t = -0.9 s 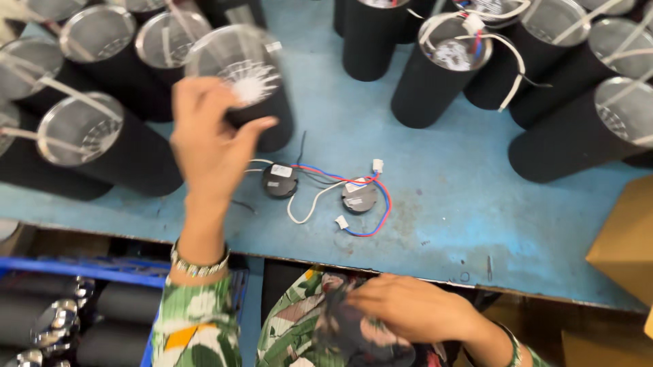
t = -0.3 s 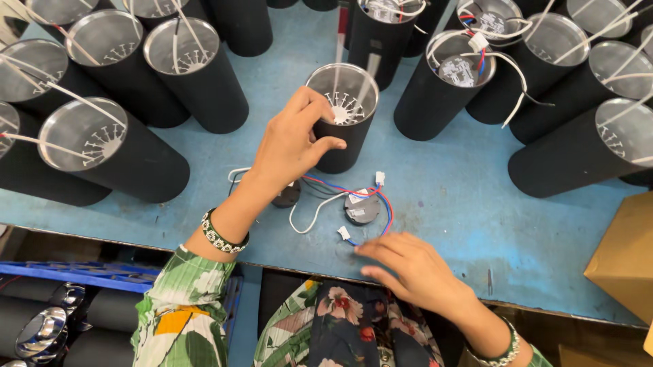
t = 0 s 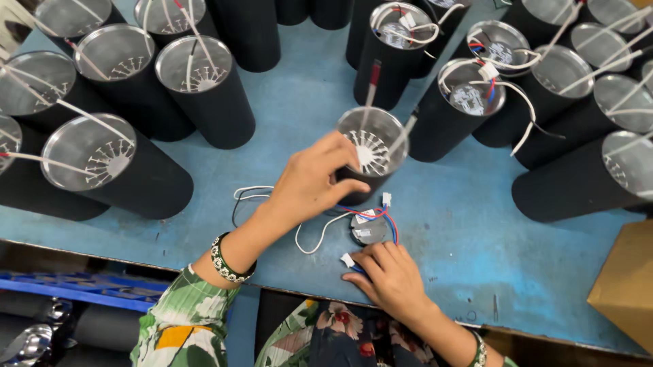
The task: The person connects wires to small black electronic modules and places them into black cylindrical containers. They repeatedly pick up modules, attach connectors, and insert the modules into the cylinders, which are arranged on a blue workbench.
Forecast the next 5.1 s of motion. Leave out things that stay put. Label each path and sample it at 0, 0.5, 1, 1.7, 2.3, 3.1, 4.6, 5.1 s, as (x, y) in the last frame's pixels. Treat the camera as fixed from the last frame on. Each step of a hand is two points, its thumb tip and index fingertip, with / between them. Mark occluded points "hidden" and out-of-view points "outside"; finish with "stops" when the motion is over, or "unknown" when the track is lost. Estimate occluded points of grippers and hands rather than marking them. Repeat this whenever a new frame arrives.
black cylindrical container with two wires: (368, 156) (379, 168) (371, 155) stops
round black module with wires and white connector: (369, 228) (375, 236) (460, 195) (446, 187) (443, 187) (449, 189) (440, 187) (432, 187)
left hand: (366, 188)/(352, 169) (405, 131)/(410, 111) (441, 165)/(439, 155) (424, 180)/(421, 171) (421, 186)/(417, 175) (430, 186)/(432, 168) (401, 177)/(413, 169) (397, 178)/(408, 169)
right hand: (346, 278)/(355, 255) (503, 187)/(487, 178) (476, 158)/(453, 147) (437, 194)/(431, 183) (428, 197)/(427, 186) (436, 186)/(430, 180) (426, 190)/(427, 170) (421, 192)/(428, 173)

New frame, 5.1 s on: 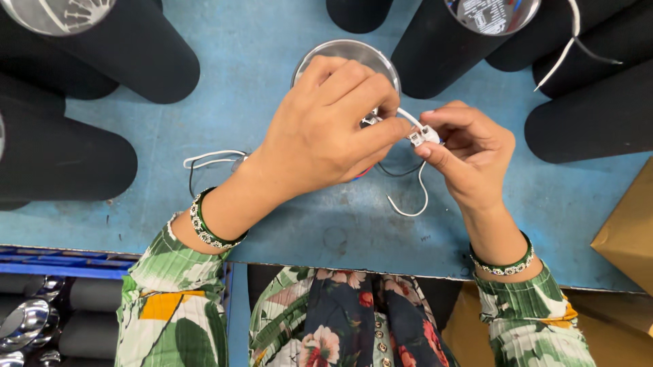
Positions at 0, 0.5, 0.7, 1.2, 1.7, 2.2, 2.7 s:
left hand: (384, 138)/(399, 128) (384, 135)/(400, 128) (383, 136)/(395, 125) (384, 136)/(387, 130) (386, 141)/(390, 133) (385, 138)/(402, 130) (404, 139)/(404, 129)
right hand: (417, 147)/(426, 121) (414, 149)/(430, 123) (413, 150)/(430, 132) (412, 149)/(429, 116) (410, 150)/(439, 114) (414, 149)/(430, 111) (419, 153)/(412, 141)

